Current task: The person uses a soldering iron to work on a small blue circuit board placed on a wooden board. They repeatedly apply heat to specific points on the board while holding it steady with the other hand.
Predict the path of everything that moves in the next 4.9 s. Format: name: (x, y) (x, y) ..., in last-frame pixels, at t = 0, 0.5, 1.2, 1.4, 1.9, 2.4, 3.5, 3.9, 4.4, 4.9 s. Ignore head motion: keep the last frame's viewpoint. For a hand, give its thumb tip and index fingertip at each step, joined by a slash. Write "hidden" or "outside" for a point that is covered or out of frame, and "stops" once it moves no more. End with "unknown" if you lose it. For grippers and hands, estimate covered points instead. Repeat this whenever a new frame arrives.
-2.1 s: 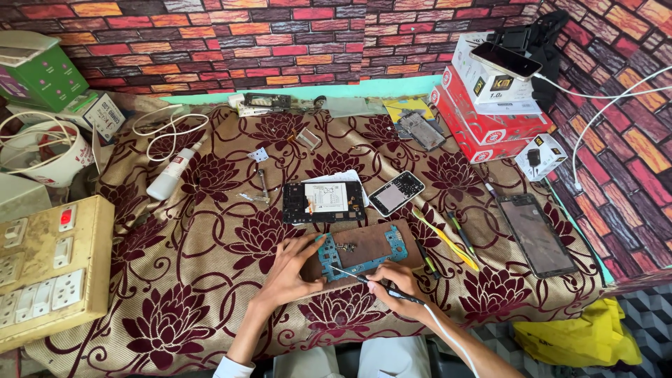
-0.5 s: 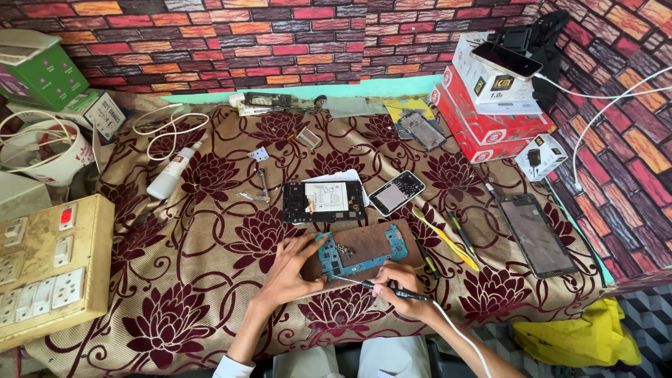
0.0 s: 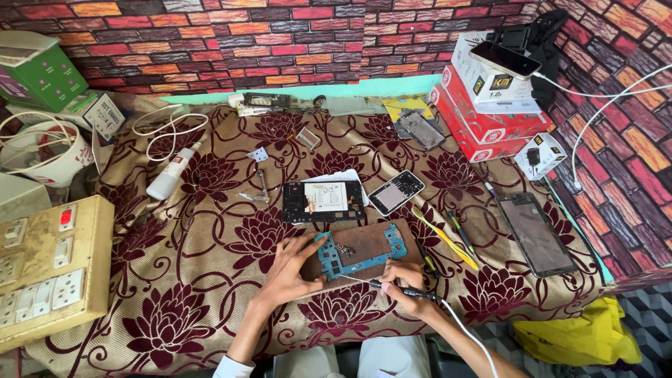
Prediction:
black soldering iron with white cord: (393, 288) (395, 287) (391, 284) (390, 283) (391, 284) (389, 282) (385, 289) stops
right hand: (387, 287)/(389, 290) (387, 284)/(389, 286) (382, 281)/(384, 285) (382, 281)/(382, 284) (379, 280)/(380, 283) (377, 279)/(378, 281) (376, 284)/(379, 287) (373, 281)/(376, 284) (366, 286)/(368, 287) (370, 283)/(373, 286)

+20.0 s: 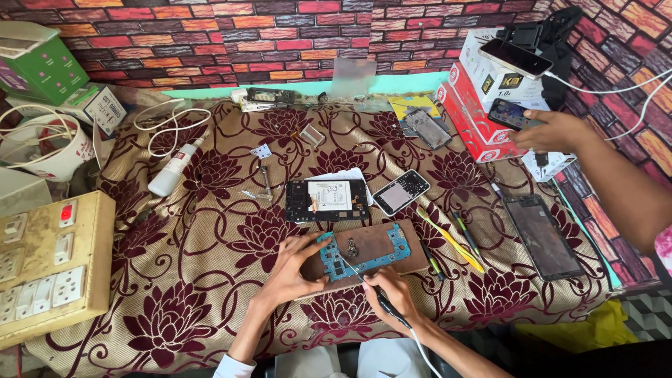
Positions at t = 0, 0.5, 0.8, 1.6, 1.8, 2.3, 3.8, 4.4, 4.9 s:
black soldering iron with white cord: (376, 293) (375, 294) (373, 295) (374, 293) (378, 291) (379, 292) (392, 244) stops
right hand: (366, 285)/(370, 286) (365, 287)/(368, 290) (362, 289)/(365, 290) (364, 287)/(367, 288) (368, 284)/(373, 284) (368, 285)/(372, 284) (377, 246)/(381, 250) stops

